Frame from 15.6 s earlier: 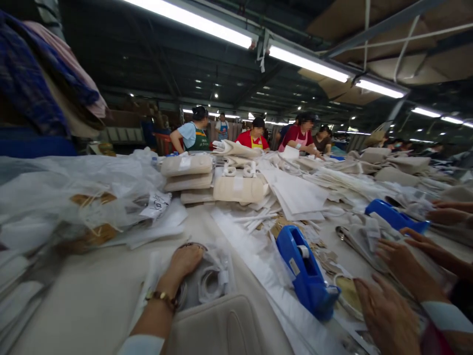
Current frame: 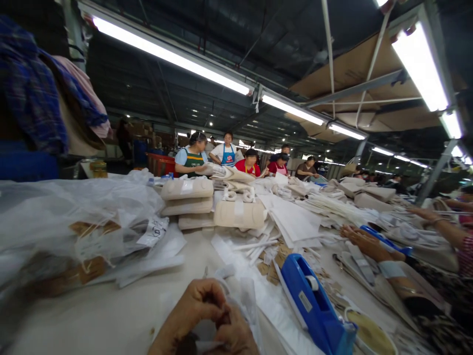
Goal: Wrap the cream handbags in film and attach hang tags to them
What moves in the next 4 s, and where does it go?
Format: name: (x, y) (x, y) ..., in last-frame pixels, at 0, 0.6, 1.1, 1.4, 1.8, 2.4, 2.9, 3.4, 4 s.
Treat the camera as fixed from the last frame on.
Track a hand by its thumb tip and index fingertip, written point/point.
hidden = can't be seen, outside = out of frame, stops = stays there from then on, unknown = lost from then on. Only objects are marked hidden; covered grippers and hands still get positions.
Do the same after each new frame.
cream handbag with wrapped handles: (233, 340) outside outside outside outside outside outside outside outside
narrow white film strip: (218, 325) (214, 319) (219, 326) (208, 311) (215, 330) (217, 339) (215, 341) (208, 351) outside
left hand: (223, 319)/(222, 308) (201, 292)/(207, 279) (205, 305)/(217, 310) (173, 305)/(186, 295) (218, 354)/(227, 348) (211, 326)/(217, 317) (215, 337)/(220, 319) (211, 325)/(211, 321) (195, 311)/(200, 320)
right hand: outside outside (220, 354)/outside (219, 352)/outside outside outside outside outside outside

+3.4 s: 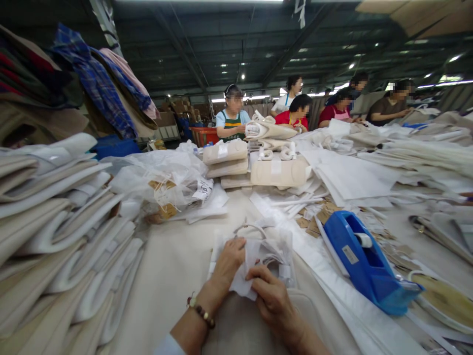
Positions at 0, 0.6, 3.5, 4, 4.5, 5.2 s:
narrow white film strip: (248, 268) (249, 285) hidden (250, 288) (252, 294) (251, 294)
left hand: (250, 254)/(251, 252) (236, 243)/(240, 249) unknown
right hand: (262, 292)/(248, 297) (264, 321)/(246, 328) unknown

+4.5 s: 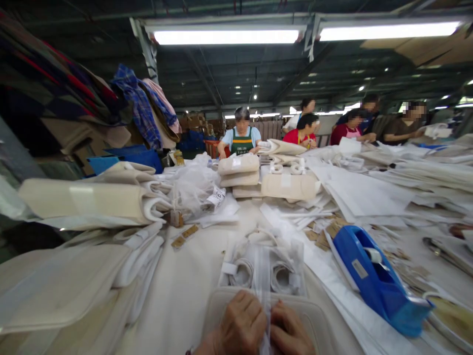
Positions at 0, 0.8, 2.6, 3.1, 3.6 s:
cream handbag with wrapped handles: (262, 304) (263, 311) (265, 319) stops
narrow white film strip: (263, 291) (262, 291) (262, 296) (262, 287) (264, 276)
left hand: (262, 316)/(263, 326) (260, 324)/(265, 336) outside/(269, 351) outside outside

